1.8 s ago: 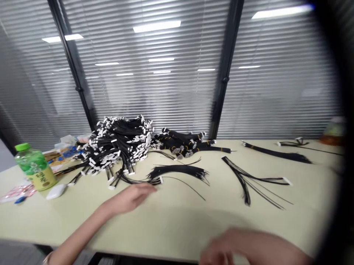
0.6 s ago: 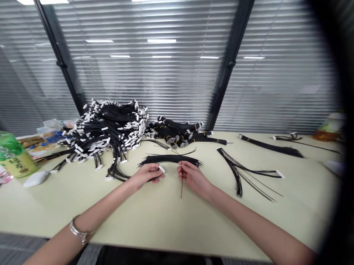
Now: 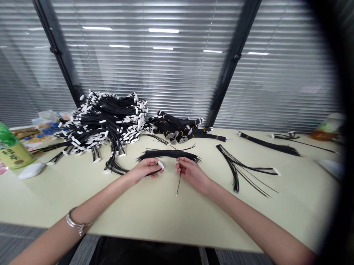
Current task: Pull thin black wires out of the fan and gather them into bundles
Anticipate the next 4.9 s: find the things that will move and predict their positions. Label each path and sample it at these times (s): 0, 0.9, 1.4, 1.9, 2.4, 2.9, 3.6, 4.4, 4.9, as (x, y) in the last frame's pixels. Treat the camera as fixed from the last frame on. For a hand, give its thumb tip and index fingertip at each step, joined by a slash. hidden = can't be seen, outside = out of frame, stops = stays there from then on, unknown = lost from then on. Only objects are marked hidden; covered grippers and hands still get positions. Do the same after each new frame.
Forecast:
black wire harness with white connectors: (122, 172) (119, 172) (123, 176) (147, 189) (147, 181) (151, 156) (158, 178) (166, 169) (167, 168)
thin black wire: (180, 177) (181, 178) (183, 180) (189, 177) (186, 180) (172, 187) (191, 182) hidden hidden
left hand: (163, 167)/(164, 167) (163, 167)/(164, 167) (168, 177)/(174, 171) (154, 159)/(161, 144) (134, 142)/(133, 137) (121, 137)/(118, 133) (131, 149)/(127, 142) (142, 155)/(143, 153) (143, 155)/(144, 154)
right hand: (181, 161)/(179, 161) (181, 162)/(178, 162) (181, 161)/(179, 161) (182, 161)/(180, 161) (183, 158)/(183, 166) (170, 175)/(165, 170) (180, 161)/(178, 161) unknown

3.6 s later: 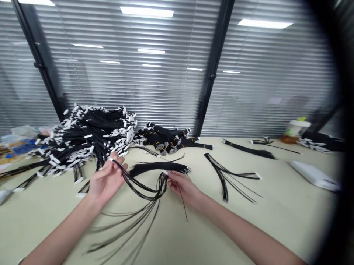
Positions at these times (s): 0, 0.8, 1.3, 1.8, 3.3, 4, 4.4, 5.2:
black wire harness with white connectors: (147, 195) (158, 184) (158, 182) (158, 183) (160, 187) (154, 187) (161, 187) (163, 179)
thin black wire: (181, 196) hidden hidden hidden hidden hidden hidden (201, 179)
left hand: (117, 166)/(112, 159) (131, 170)/(132, 168) (132, 170)/(132, 169) (133, 170)/(133, 170) (135, 170)/(135, 169) (135, 169)/(135, 169) (135, 170)/(135, 169) (133, 170)/(132, 169)

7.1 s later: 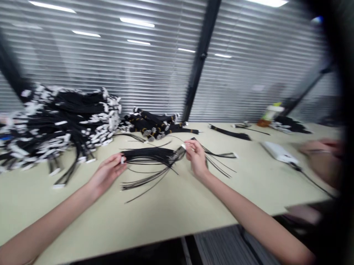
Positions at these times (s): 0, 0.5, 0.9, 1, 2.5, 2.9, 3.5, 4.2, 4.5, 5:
black wire harness with white connectors: (155, 163) (149, 166) (149, 168) (148, 168) (105, 166) (142, 156) (136, 156) (129, 159) (127, 159) (115, 161)
thin black wire: (185, 149) hidden hidden hidden (158, 191) (159, 192) (163, 151) (179, 163) (174, 160) (170, 154)
right hand: (187, 145)/(187, 143) (181, 147)/(181, 147) (174, 153)/(176, 152) (174, 153)/(176, 153) (145, 175)/(144, 177) (144, 174)/(150, 179) (163, 152)/(158, 151) (153, 164)/(149, 166) (145, 173)/(144, 174) (151, 167)/(150, 169)

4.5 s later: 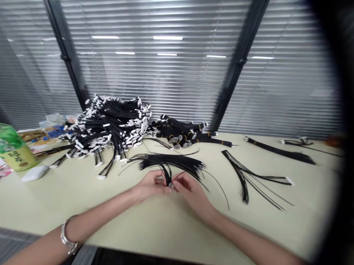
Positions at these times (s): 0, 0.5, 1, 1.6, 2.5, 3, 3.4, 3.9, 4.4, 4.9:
black wire harness with white connectors: (158, 163) (147, 163) (149, 166) (150, 166) (149, 167) (149, 167) (148, 167) (147, 165) (142, 170) (139, 168)
thin black wire: (207, 173) (203, 166) (203, 170) (212, 181) (211, 188) (211, 189) (210, 191) (185, 157) (180, 160) (172, 164)
thin black wire: hidden hidden hidden hidden hidden hidden hidden hidden (205, 158) (178, 173)
left hand: (174, 193)/(169, 184) (174, 194)/(170, 186) (175, 197)/(170, 191) (176, 199)/(172, 191) (176, 201)/(168, 194) (175, 201)/(168, 193) (175, 201)/(168, 193) (176, 194)/(172, 180) (175, 191)/(176, 182) (174, 190)/(173, 181)
right hand: (175, 181)/(174, 182) (182, 176)/(180, 178) (179, 179)/(177, 182) (179, 182)/(177, 185) (176, 187)/(174, 190) (176, 187)/(175, 190) (176, 187)/(175, 190) (195, 160)/(189, 158) (201, 162)/(197, 164) (187, 187)/(183, 184)

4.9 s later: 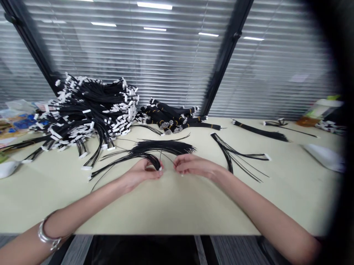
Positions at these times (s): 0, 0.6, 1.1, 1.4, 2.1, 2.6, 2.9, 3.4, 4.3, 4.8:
thin black wire: (169, 158) (187, 146) (189, 148) (168, 154) hidden hidden hidden hidden hidden hidden
thin black wire: hidden hidden hidden hidden (200, 156) (200, 160) (199, 162) (204, 171) hidden hidden
left hand: (164, 174)/(164, 166) (166, 182)/(165, 174) (166, 183)/(165, 174) (166, 180)/(164, 170) (167, 187)/(165, 177) (168, 189)/(166, 180) (168, 190)/(166, 181) (168, 191)/(167, 180) (165, 172)/(164, 163) (166, 178)/(165, 169)
right hand: (178, 170)/(174, 168) (169, 167)/(169, 168) (168, 169)/(168, 169) (199, 142)/(198, 143) (176, 170)/(174, 170) (173, 173)/(172, 173) (171, 175)/(170, 175) (167, 178)/(167, 178) (193, 160)/(200, 162) (192, 161)/(188, 165)

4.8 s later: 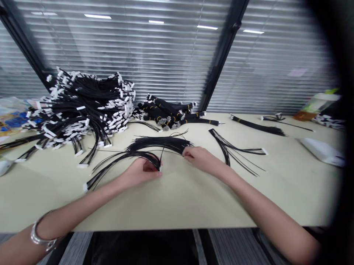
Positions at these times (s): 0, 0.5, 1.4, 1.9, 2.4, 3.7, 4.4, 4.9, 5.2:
thin black wire: (169, 146) (172, 149) (175, 152) (177, 153) stops
left hand: (163, 174)/(162, 165) (164, 177)/(162, 168) (163, 179)/(162, 172) (164, 179)/(162, 171) (164, 179)/(162, 171) (164, 180)/(162, 172) stops
right hand: (189, 156)/(186, 160) (167, 162)/(169, 163) (165, 167)/(166, 169) (166, 163)/(168, 165) (166, 165)/(167, 166) (166, 166)/(167, 167) (164, 167)/(166, 169) (163, 168)/(166, 170) (162, 169)/(164, 172)

